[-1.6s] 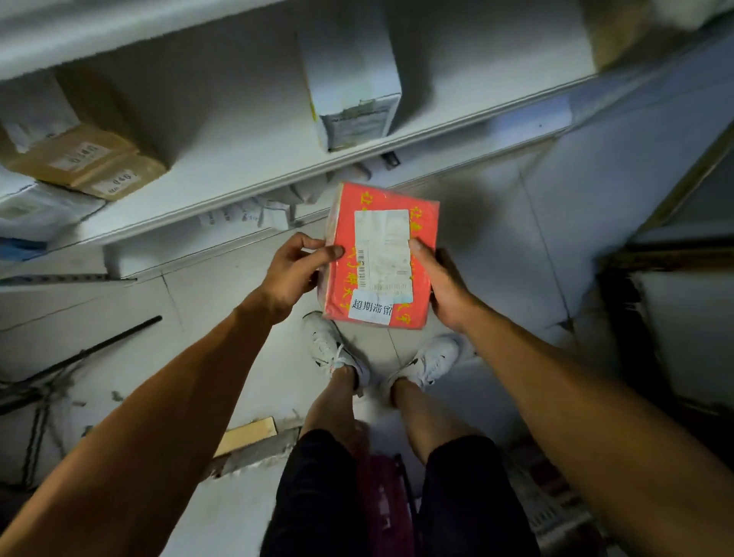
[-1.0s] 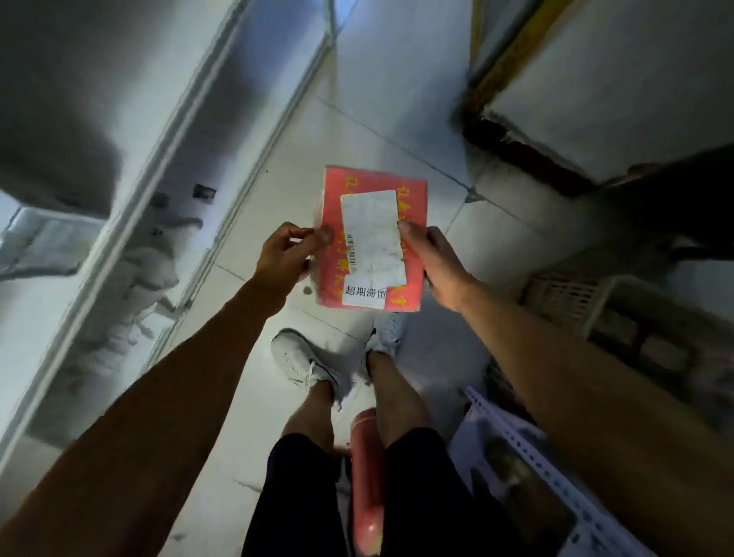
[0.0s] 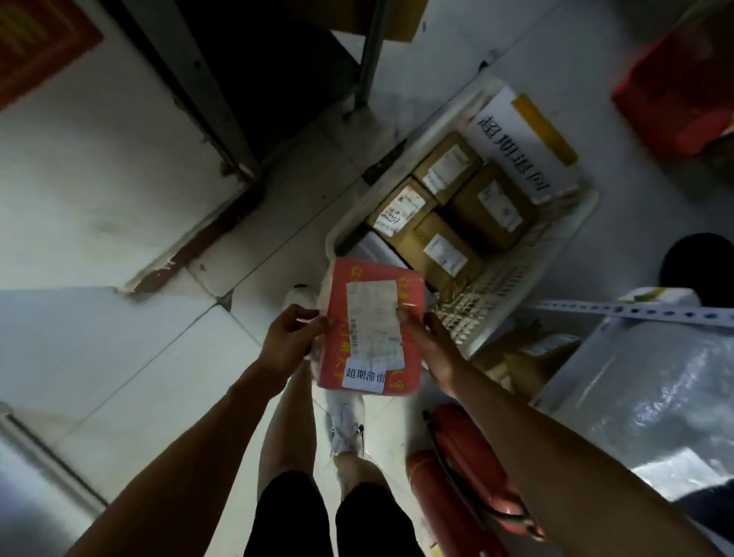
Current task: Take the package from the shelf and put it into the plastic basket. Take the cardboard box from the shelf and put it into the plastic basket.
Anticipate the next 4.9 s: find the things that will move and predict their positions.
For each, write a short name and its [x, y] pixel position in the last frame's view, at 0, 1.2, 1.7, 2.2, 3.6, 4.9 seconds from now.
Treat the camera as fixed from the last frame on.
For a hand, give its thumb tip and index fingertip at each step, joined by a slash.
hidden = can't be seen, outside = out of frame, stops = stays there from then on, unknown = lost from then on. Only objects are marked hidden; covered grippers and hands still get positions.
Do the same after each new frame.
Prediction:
red package with white label: [372, 326] [477, 167] [476, 145] [481, 138] hidden hidden
left hand: [330, 322]/[319, 323] [448, 163]/[435, 168] [453, 178]/[458, 172] [435, 179]/[441, 172] outside outside
right hand: [391, 308]/[398, 319] [472, 193]/[476, 199] [477, 162]/[489, 170] [473, 186]/[477, 179] [96, 555]/[59, 547] outside

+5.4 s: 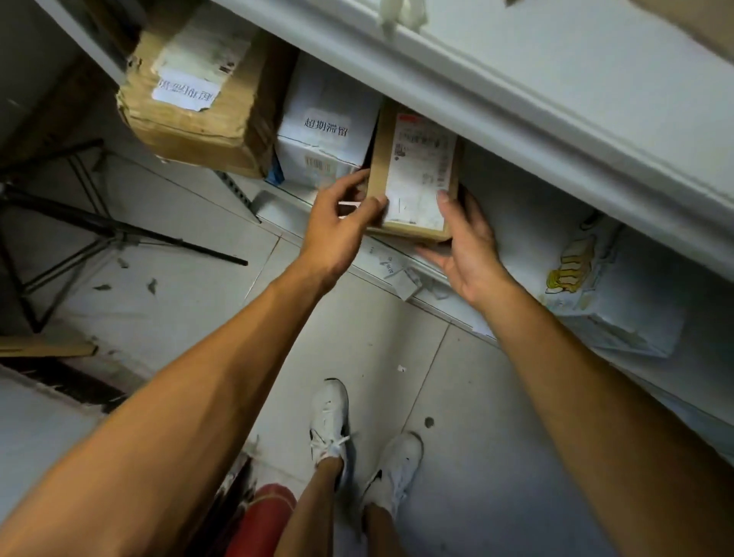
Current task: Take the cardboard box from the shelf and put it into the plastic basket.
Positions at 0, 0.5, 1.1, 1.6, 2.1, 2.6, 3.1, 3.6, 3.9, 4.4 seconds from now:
small cardboard box labeled 0346: [415, 172] [412, 200] [378, 358] [378, 395] [365, 399] [399, 353] [525, 240] [534, 231] stops
small cardboard box labeled 0461: [402, 158] [402, 158] [402, 158] [402, 158] [402, 158] [402, 158] [402, 158] [402, 155] [403, 156] [399, 192]
left hand: [378, 201]/[369, 176] [376, 235]/[366, 214] [360, 373]/[356, 333] [343, 415]/[360, 372] [334, 423]/[325, 387] [373, 326]/[364, 319] [399, 271]/[386, 246] [392, 235]/[354, 182] [396, 235]/[351, 180] [382, 219]/[356, 227]
right hand: [437, 200]/[448, 187] [432, 231]/[450, 211] [420, 383]/[397, 341] [415, 383]/[405, 360] [389, 422]/[397, 341] [409, 362]/[416, 339] [536, 287]/[528, 292] [414, 172]/[431, 181] [423, 184]/[433, 173] [419, 239]/[427, 222]

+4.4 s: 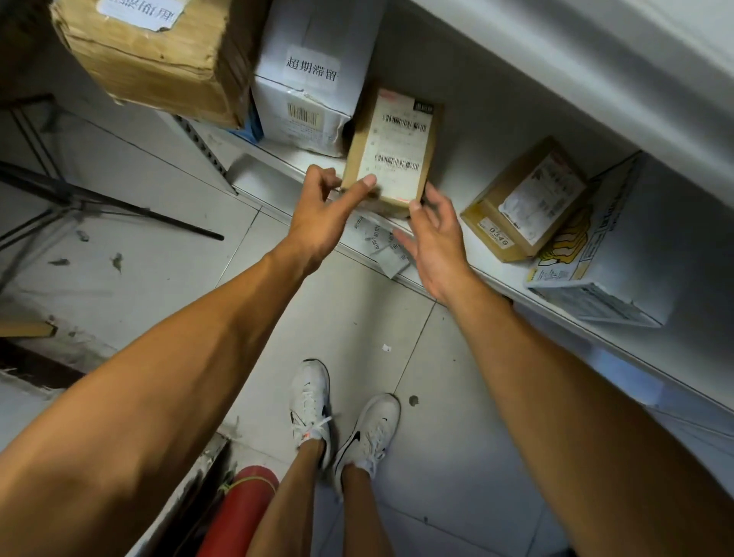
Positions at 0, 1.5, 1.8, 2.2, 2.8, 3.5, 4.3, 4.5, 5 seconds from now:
small cardboard box labeled 0461: [392, 149] [396, 291] [391, 263] [430, 155] [459, 138] stops
long white box with sticker: [313, 71] [313, 71] [313, 71] [313, 71] [314, 54] [356, 75] [381, 262] [385, 289] [387, 317]
left hand: [373, 178]/[344, 189] [409, 348]/[365, 300] [379, 275]/[353, 257] [353, 200]/[359, 204] [283, 207]/[285, 196] [311, 121]/[297, 127] [332, 275]/[327, 261] [341, 302]/[340, 282] [344, 339]/[337, 285]
right hand: [411, 204]/[420, 187] [437, 293]/[404, 289] [411, 299]/[410, 274] [431, 187]/[465, 177] [315, 83]/[326, 108] [360, 160]/[367, 143] [408, 275]/[404, 266] [406, 301]/[399, 286] [399, 352]/[398, 308]

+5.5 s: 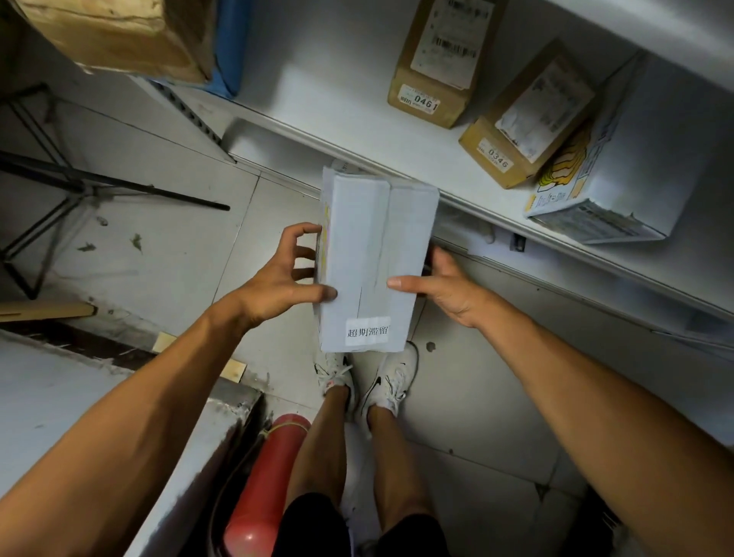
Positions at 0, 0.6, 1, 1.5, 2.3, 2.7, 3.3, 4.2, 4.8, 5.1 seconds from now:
long white box with sticker: [374, 262] [538, 347] [710, 521] outside outside outside outside hidden hidden hidden
left hand: [336, 293]/[324, 230] [451, 321]/[449, 292] [605, 441]/[591, 405] outside outside outside outside outside [508, 403]/[485, 360] [334, 344]/[317, 313]
right hand: [389, 288]/[393, 250] [518, 343]/[522, 309] [651, 501]/[637, 458] outside outside outside outside outside [547, 399]/[537, 354] [414, 323]/[404, 290]

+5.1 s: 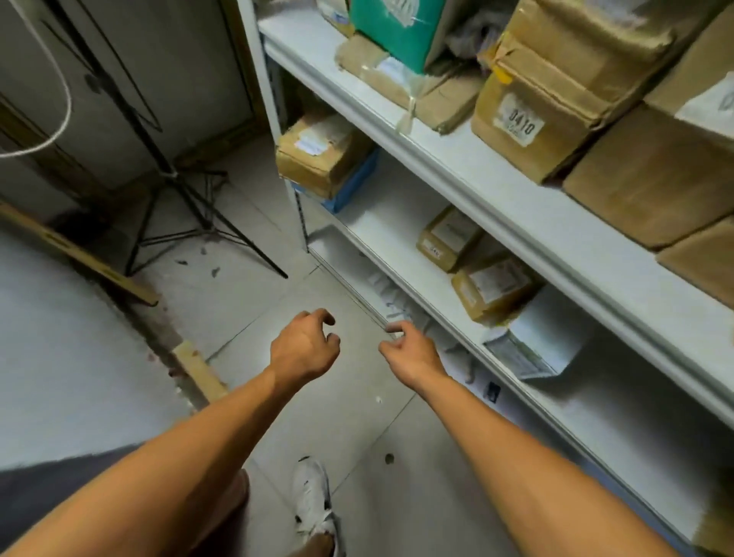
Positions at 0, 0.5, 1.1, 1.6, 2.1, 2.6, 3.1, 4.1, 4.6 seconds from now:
large worn taped cardboard box: [322, 150] [322, 150] [323, 142] [314, 172] [284, 217] [273, 235] [266, 257] [294, 280] [335, 343]
left hand: [333, 333]/[331, 317] [304, 236]/[300, 229] [289, 133]/[293, 147] [270, 186]/[286, 192] [236, 198]/[252, 213] [242, 190]/[265, 207] [250, 206]/[263, 228] [274, 272]/[285, 264] [323, 320]/[339, 311]
right hand: [381, 344]/[383, 328] [351, 241]/[349, 235] [331, 164]/[343, 172] [325, 176]/[329, 204] [347, 182]/[321, 214] [323, 193]/[305, 227] [285, 243]/[281, 251] [306, 277]/[312, 281] [345, 348]/[352, 351]

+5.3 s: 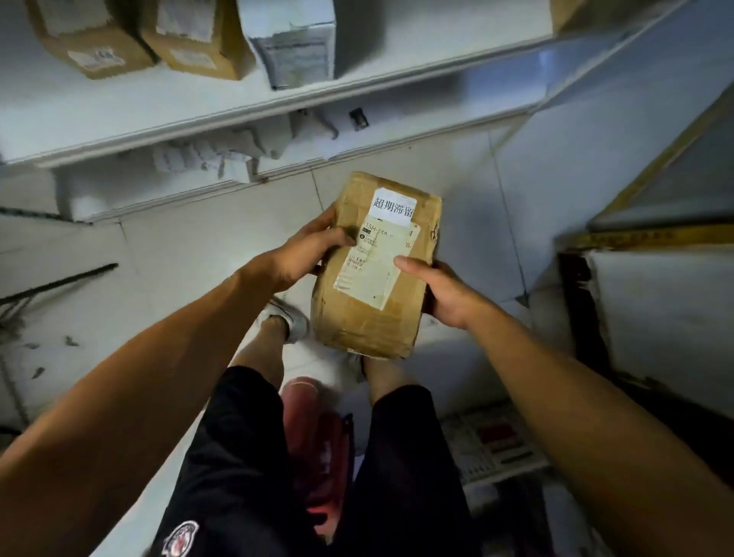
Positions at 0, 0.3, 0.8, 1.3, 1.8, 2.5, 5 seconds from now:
large worn taped cardboard box: [376, 265] [464, 295] [531, 415] [561, 521] [574, 531] [568, 503] [535, 477]
left hand: [353, 240]/[364, 210] [463, 266]/[478, 240] [569, 403]/[588, 407] [605, 538]/[610, 545] [596, 526]/[572, 492] [582, 496]/[558, 473] [556, 467]/[550, 464]
right hand: [393, 263]/[388, 261] [482, 305]/[465, 298] [544, 434]/[509, 413] [554, 533]/[530, 505] [589, 550]/[575, 543] [581, 514]/[575, 507] [518, 475]/[501, 481]

